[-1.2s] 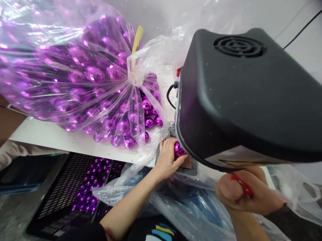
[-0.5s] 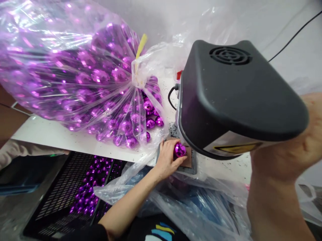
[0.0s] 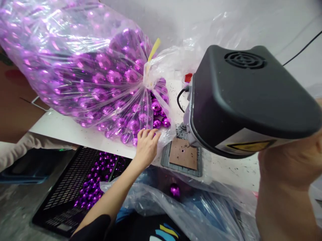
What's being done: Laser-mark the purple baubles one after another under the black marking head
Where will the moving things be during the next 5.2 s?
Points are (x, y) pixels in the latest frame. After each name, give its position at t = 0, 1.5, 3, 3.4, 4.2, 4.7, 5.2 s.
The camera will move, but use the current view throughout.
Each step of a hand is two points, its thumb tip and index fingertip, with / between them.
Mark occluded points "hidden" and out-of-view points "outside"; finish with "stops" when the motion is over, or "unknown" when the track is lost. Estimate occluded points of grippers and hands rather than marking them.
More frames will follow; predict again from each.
purple faceted bauble: hidden (178, 146) (189, 147) (190, 147) (187, 148) (183, 159) (174, 189)
red-handled machine lever: hidden hidden hidden (253, 184) (230, 173) hidden hidden
left hand: (157, 141)/(163, 135) (174, 144)/(174, 140) (192, 156)/(190, 145) (192, 156)/(191, 144) (191, 155)/(188, 144) (186, 165)/(187, 148) (167, 123)/(166, 120)

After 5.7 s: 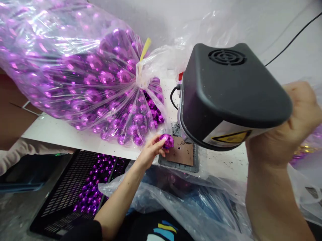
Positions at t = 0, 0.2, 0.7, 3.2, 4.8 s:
purple faceted bauble: (168, 141) (172, 145) (179, 146) (182, 148) hidden
left hand: (165, 138)/(166, 135) (172, 143)/(173, 138) (182, 151)/(181, 141) (186, 152)/(184, 141) (163, 130)/(163, 120)
right hand: (276, 90)/(257, 104) (270, 89)/(256, 100) (273, 89)/(255, 101) (232, 158)/(228, 151) (277, 89)/(255, 104)

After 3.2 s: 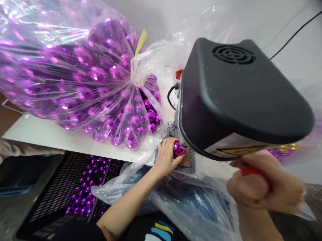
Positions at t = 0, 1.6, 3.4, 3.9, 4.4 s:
purple faceted bauble: hidden hidden hidden (153, 135) (166, 150)
left hand: (183, 153)/(180, 142) (159, 130)/(159, 120) (157, 137)/(158, 131) (158, 144)/(155, 126) (166, 146)/(169, 143)
right hand: (231, 163)/(227, 154) (284, 92)/(256, 107) unknown

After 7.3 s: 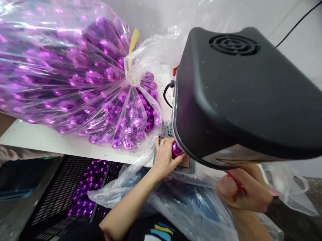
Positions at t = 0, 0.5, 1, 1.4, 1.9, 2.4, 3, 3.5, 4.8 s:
purple faceted bauble: (178, 149) (177, 149) (181, 185) hidden hidden hidden hidden hidden hidden
purple faceted bauble: hidden hidden hidden hidden hidden hidden (156, 135) (155, 142) (170, 146)
clear plastic bag of purple baubles: (74, 74) (74, 74) (74, 74) (74, 74) (30, 66) (25, 65) (50, 72) stops
left hand: (183, 155)/(179, 142) (183, 154)/(181, 143) (183, 191)/(176, 160) (130, 132)/(126, 122) (138, 127)/(140, 118) (128, 134)/(130, 140) (144, 140)/(149, 131) (160, 147)/(160, 140) (176, 152)/(171, 141)
right hand: (225, 171)/(225, 178) (221, 167)/(217, 167) unknown

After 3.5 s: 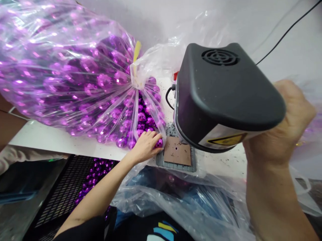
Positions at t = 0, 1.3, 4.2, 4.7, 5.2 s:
purple faceted bauble: (158, 142) (172, 146) (180, 148) (179, 150) (169, 184)
left hand: (163, 147)/(163, 139) (178, 150)/(174, 140) (186, 153)/(182, 141) (182, 157)/(180, 143) (156, 135)/(158, 130)

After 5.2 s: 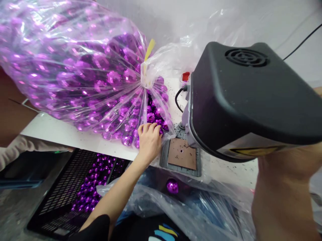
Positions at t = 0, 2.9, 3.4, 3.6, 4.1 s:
purple faceted bauble: hidden (185, 151) (185, 151) (184, 162) (174, 189)
red-handled machine lever: hidden (246, 183) (310, 151) hidden hidden
left hand: (162, 136)/(163, 131) (190, 156)/(187, 143) (189, 156)/(187, 144) (189, 171)/(189, 155) (153, 145)/(159, 137)

